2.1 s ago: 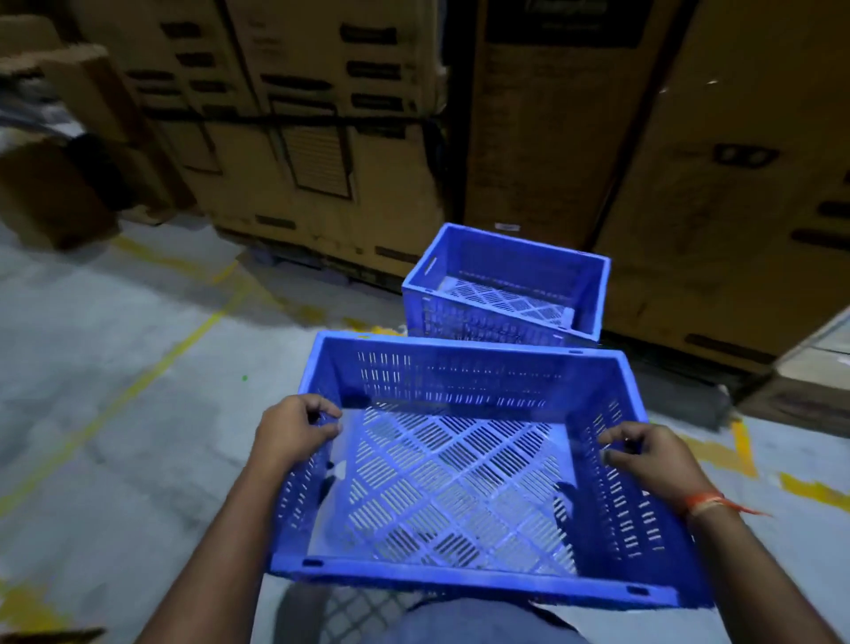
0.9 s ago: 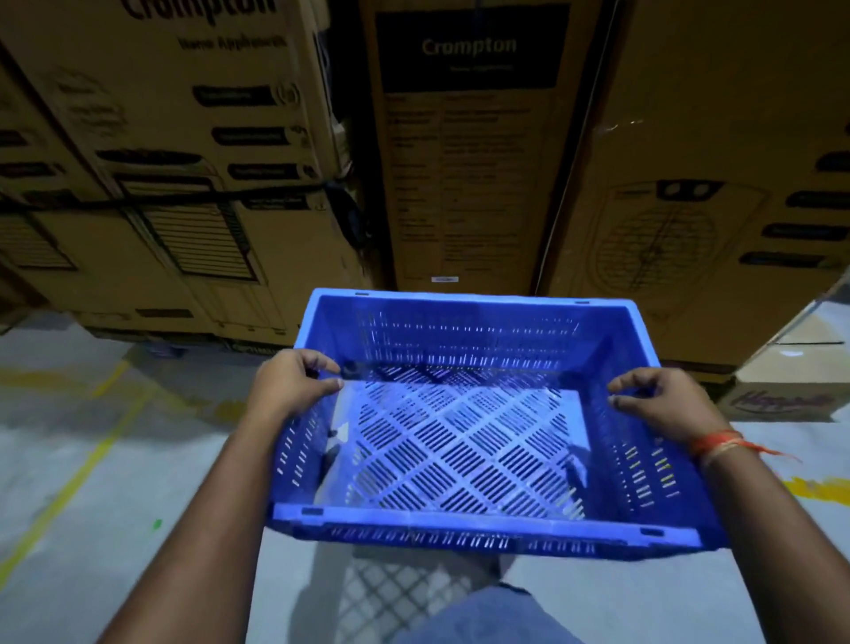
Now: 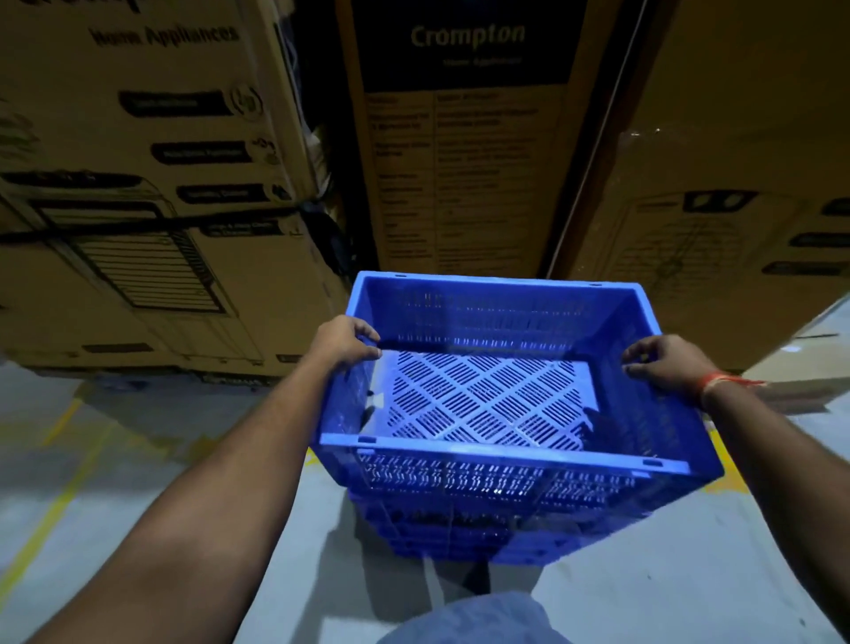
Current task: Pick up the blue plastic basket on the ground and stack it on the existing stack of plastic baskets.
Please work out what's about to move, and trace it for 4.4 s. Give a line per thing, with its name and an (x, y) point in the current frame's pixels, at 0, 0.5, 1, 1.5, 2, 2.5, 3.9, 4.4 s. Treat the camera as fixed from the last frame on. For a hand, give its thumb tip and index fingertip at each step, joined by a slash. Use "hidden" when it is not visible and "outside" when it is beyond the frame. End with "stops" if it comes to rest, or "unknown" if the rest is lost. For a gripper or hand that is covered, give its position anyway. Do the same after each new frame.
blue plastic basket with lattice bottom: (502, 388) (474, 391) (480, 387) (487, 390) (484, 394) (492, 394) stops
left hand: (382, 356)/(377, 345) (358, 364)/(355, 354) (364, 368)/(358, 358) (371, 369)/(365, 359) (377, 370)/(371, 360) (385, 369)/(380, 361) stops
right hand: (628, 375)/(629, 368) (605, 375)/(606, 370) (609, 369)/(606, 365) (615, 380)/(612, 373) (627, 380)/(621, 371) (636, 377)/(633, 370) (625, 381)/(625, 369) (627, 383)/(626, 372)

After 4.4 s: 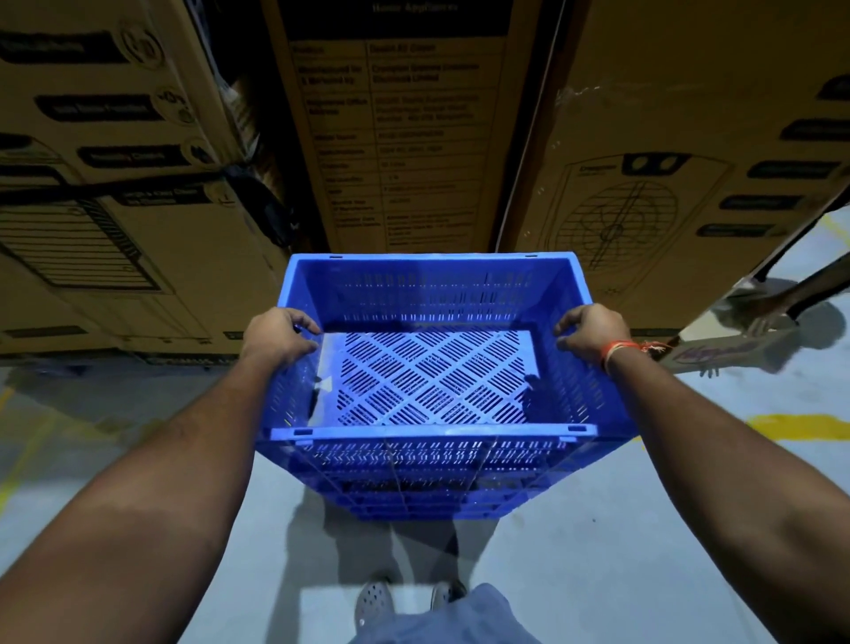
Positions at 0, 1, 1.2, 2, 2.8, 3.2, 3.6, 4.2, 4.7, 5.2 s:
blue plastic basket with lattice bottom: (434, 361) (438, 362) (438, 361) (462, 358) stops
left hand: (317, 346)/(315, 338) (317, 345)/(315, 337) (318, 343)/(315, 335) (393, 344)/(386, 316) outside outside outside outside outside outside
right hand: (559, 346)/(558, 336) (559, 342)/(558, 334) (558, 341)/(557, 330) (566, 356)/(578, 335) outside outside outside outside outside outside

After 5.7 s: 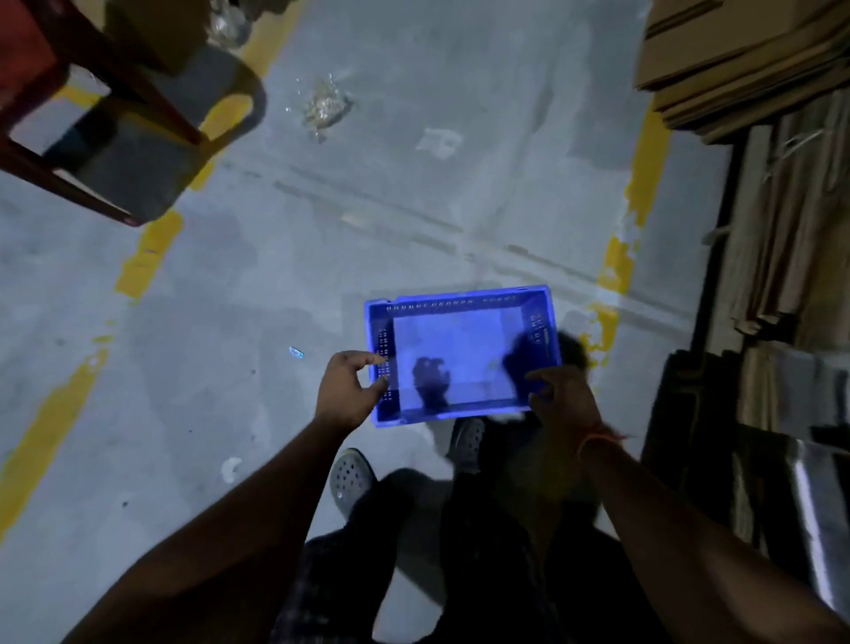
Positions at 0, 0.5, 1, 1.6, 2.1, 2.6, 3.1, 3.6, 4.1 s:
blue plastic basket with solid bottom: (464, 355) (464, 355) (466, 361) (492, 385) (262, 583) outside outside hidden hidden
left hand: (384, 383)/(381, 366) (404, 373)/(395, 363) (396, 365)/(394, 356) (340, 417)/(336, 401) outside outside unknown
right hand: (535, 402)/(531, 383) (541, 363)/(543, 348) (544, 359)/(540, 347) (634, 356)/(624, 339) (417, 482)/(392, 474) outside outside unknown

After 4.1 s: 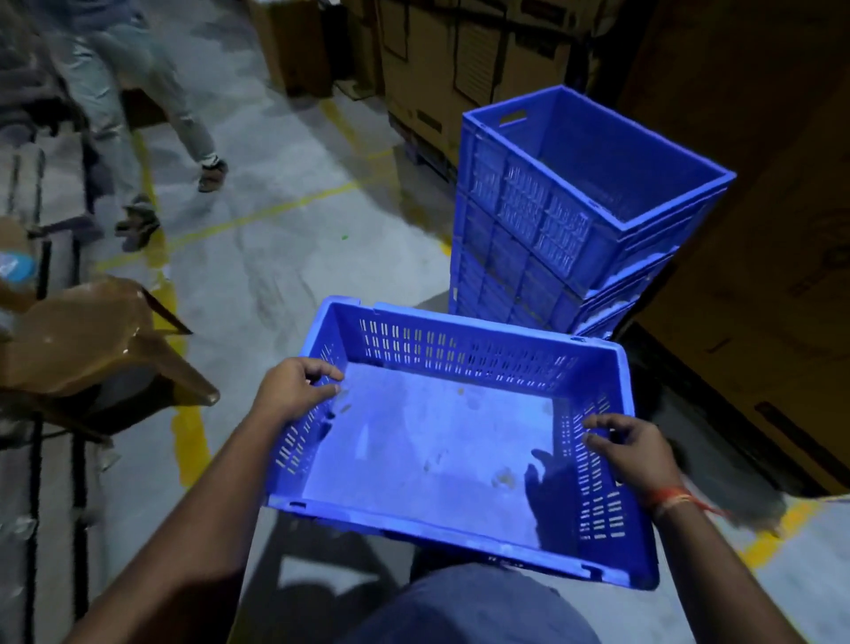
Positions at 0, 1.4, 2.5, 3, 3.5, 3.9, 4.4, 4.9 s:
blue plastic basket with solid bottom: (465, 441) (392, 169) (595, 93) (593, 95) (595, 96) (600, 97) (594, 94) (598, 102)
left hand: (335, 393)/(337, 383) (354, 79)/(356, 76) (547, 27)/(550, 18) (546, 42)/(549, 31) stops
right hand: (586, 442)/(586, 428) (489, 197)/(495, 199) (710, 92)/(719, 97) (699, 109)/(713, 106) (706, 106)/(716, 106) (711, 108)/(716, 104) (711, 105)/(717, 100) (707, 110)/(728, 112)

